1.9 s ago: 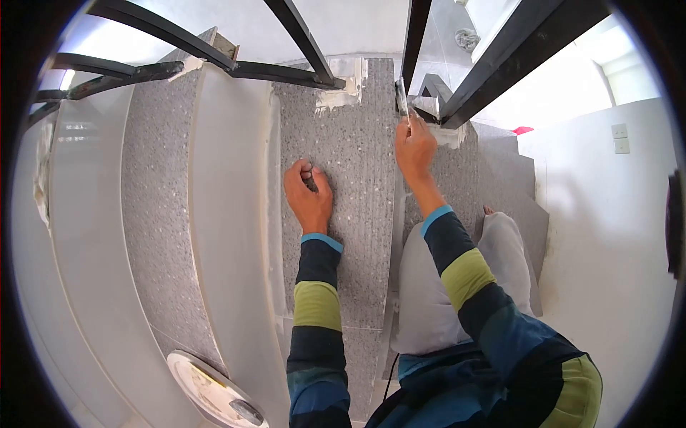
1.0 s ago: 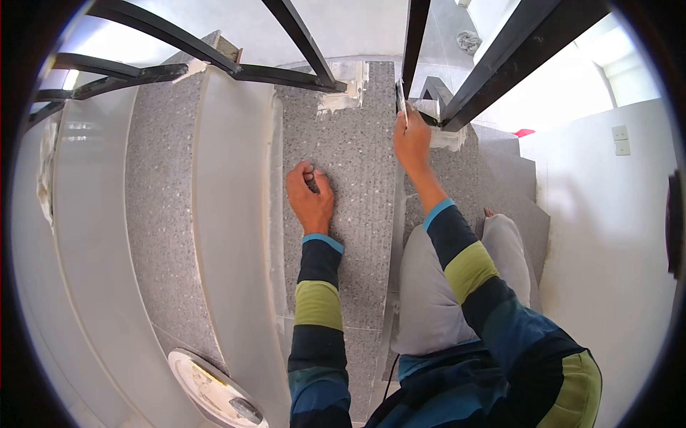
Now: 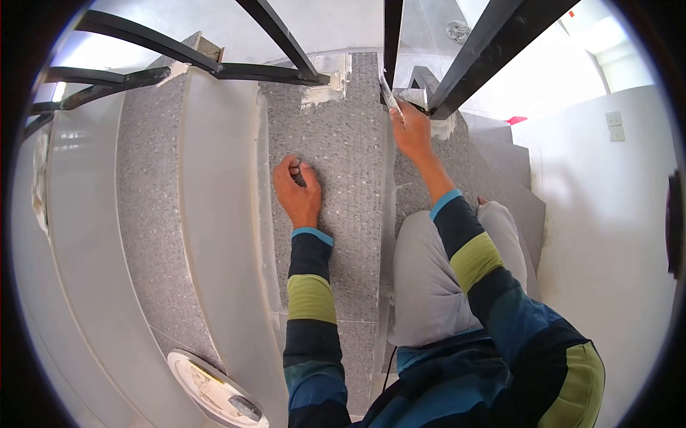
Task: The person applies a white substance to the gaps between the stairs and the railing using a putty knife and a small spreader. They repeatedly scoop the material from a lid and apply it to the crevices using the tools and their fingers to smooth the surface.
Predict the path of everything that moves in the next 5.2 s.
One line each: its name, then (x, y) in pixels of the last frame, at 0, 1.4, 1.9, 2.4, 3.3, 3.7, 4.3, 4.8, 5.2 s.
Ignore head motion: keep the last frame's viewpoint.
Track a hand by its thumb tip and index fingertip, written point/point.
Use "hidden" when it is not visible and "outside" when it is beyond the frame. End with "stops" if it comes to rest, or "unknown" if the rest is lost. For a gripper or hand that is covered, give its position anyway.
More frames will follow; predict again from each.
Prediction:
wide metal putty knife: (390, 96) (392, 107) (407, 130) (392, 114) (387, 103) (385, 110) (381, 105) (424, 163) (236, 423)
right hand: (394, 107)/(393, 96) (399, 117)/(397, 104) (414, 145)/(414, 127) (396, 126)/(398, 106) (391, 119)/(393, 101) (397, 124)/(393, 107) (389, 119)/(390, 98) (422, 180)/(427, 168) (245, 416)/(217, 427)

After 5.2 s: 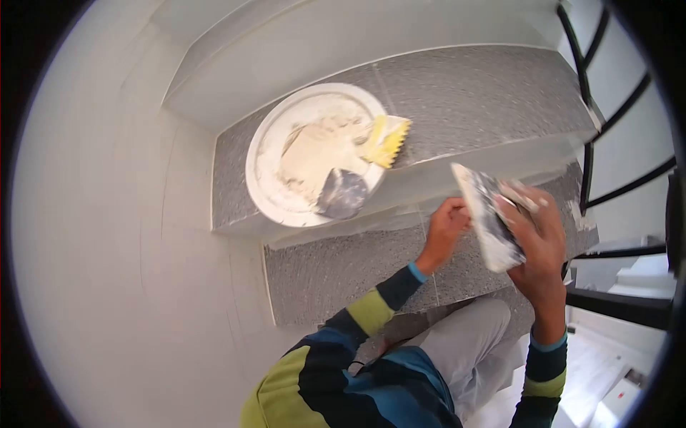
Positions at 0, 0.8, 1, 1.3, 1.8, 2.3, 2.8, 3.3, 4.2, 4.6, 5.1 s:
wide metal putty knife: (491, 217) (329, 127) (331, 143) (387, 94) (568, 290) (560, 264) (564, 256) (564, 256) (547, 321) (537, 308) (529, 310)
left hand: (466, 208)/(469, 200) (375, 192)/(394, 184) (375, 193)/(395, 185) (415, 204)/(425, 197) (530, 230)/(533, 216) (537, 237)/(544, 217) unknown
right hand: (502, 228)/(500, 196) (334, 120)/(318, 121) (332, 127)/(316, 131) (390, 115)/(388, 108) (569, 296)/(573, 292) (563, 269)/(570, 268) (567, 264)/(573, 263) (562, 266)/(572, 264) (547, 323)/(553, 324) (542, 319)/(547, 315) (534, 332)/(541, 321)

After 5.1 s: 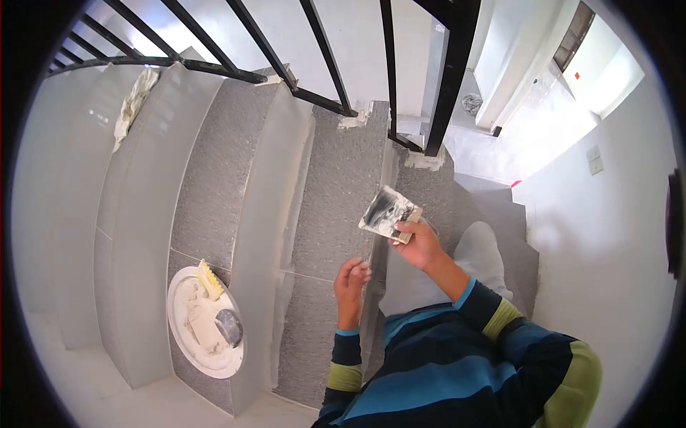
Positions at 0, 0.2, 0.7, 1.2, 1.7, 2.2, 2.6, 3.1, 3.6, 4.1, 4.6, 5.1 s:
wide metal putty knife: (389, 214) (376, 231) (399, 218) (375, 231) (214, 282) (202, 295) (202, 295) (196, 303) (213, 368) (204, 374) (206, 372) (208, 370)
yellow notched plastic spreader: (210, 280) (210, 280) (210, 280) (210, 280) (210, 280) (210, 280) (210, 280) (203, 290) (195, 302) (188, 276) (175, 316) (196, 315)
left hand: (355, 266)/(358, 257) (335, 286)/(339, 280) (355, 287)/(358, 281) (353, 293)/(354, 285) (313, 308)/(313, 303) (299, 305)/(301, 299) (245, 359)/(247, 355) (260, 344)/(260, 337) (214, 381)/(207, 371) (202, 393)/(195, 383) (202, 390)/(194, 378) (212, 374)/(203, 379)
right hand: (401, 221)/(397, 208) (390, 240)/(384, 227) (410, 230)/(405, 218) (381, 248)/(373, 229) (209, 292)/(212, 290) (229, 250)/(232, 243) (195, 277)/(197, 254) (198, 303)/(187, 283) (198, 321)/(192, 298) (181, 282)/(184, 274) (176, 310)/(175, 311) (186, 307)/(189, 305)

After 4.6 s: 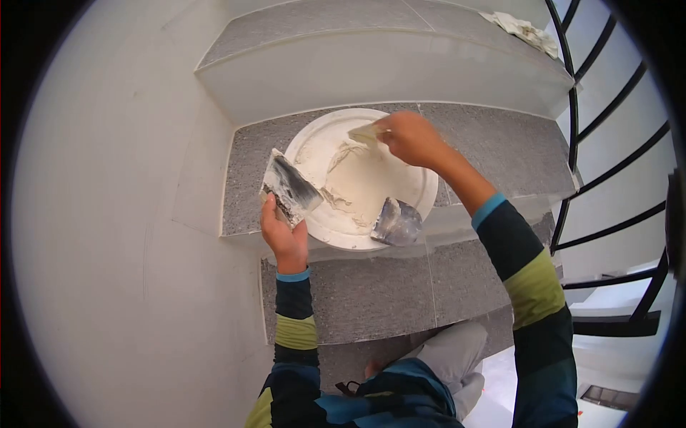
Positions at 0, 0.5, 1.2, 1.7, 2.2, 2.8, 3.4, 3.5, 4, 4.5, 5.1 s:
wide metal putty knife: (289, 188) (283, 186) (471, 292) (483, 293) (447, 296) (440, 293) (465, 304) (463, 304) (462, 303) (475, 305) (488, 301)
yellow notched plastic spreader: (367, 134) (383, 167) (483, 334) (525, 322) (527, 241) (402, 181) stops
left hand: (269, 194)/(277, 175) (290, 198)/(273, 185) (464, 309)/(472, 302) (497, 291)/(502, 294) (447, 289)/(445, 279) (453, 284)/(454, 277) (483, 293)/(482, 292) (481, 293)/(480, 291) (478, 291)/(478, 289) (489, 295)/(490, 298) (502, 304)/(504, 305)
right hand: (387, 139)/(379, 136) (398, 156)/(403, 160) (496, 346)/(512, 337) (521, 330)/(529, 321) (534, 246)/(530, 240) (532, 248)/(533, 238) (539, 290)/(542, 286) (539, 288)/(541, 287) (548, 287)/(549, 284) (532, 321)/(545, 303) (509, 375)/(515, 364)

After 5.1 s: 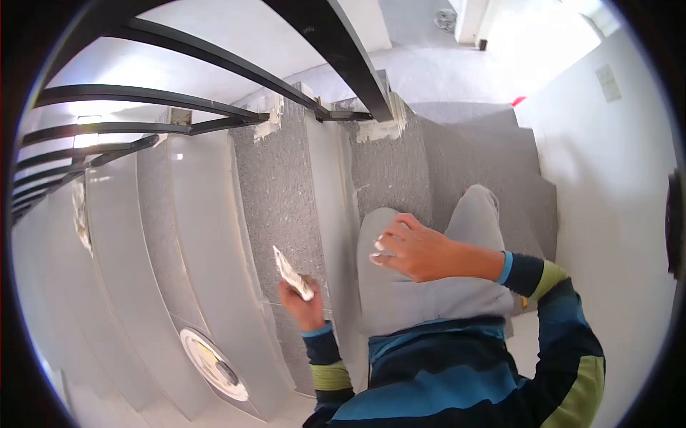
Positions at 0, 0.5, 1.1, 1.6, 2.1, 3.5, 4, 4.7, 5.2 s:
wide metal putty knife: (293, 274) (289, 261) (284, 400) (294, 397) (302, 395) (303, 348) (301, 349) (373, 260) (384, 255)
yellow notched plastic spreader: (208, 352) (208, 352) (208, 352) (217, 336) (232, 311) (427, 162) (414, 166) (418, 219) (414, 247)
left hand: (283, 276)/(290, 265) (277, 272)/(279, 262) (280, 410)/(278, 399) unknown
right hand: (398, 263)/(377, 256) (483, 209)/(466, 204) (239, 328)/(234, 320) unknown

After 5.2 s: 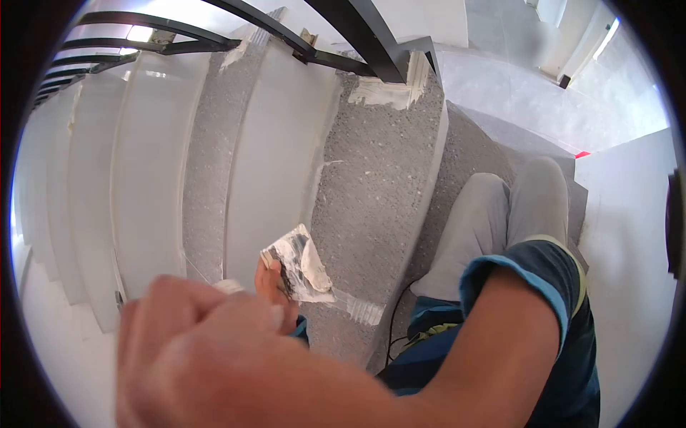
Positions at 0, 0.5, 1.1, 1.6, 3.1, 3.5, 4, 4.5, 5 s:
wide metal putty knife: (298, 265) (282, 233) (220, 177) (199, 140) (199, 138) (201, 137) (200, 135) (214, 147) (202, 140)
yellow notched plastic spreader: (228, 287) (344, 193) (307, 174) (303, 63) (306, 78) (308, 87) (291, 59) (232, 122) (238, 130)
left hand: (271, 257)/(282, 243) (254, 226)/(267, 214) (198, 180)/(209, 164) (180, 145)/(187, 133) (183, 144)/(187, 134) (182, 144)/(186, 132) (182, 143)/(187, 133) (196, 142)/(205, 139) (185, 145)/(193, 137)
right hand: (286, 372)/(287, 404) (374, 184)/(338, 185) (332, 162)/(313, 161) (314, 76)/(312, 64) (321, 83)/(323, 76) (310, 84)/(320, 82) (300, 70)/(305, 67) (259, 105)/(232, 108) (260, 121)/(244, 123)

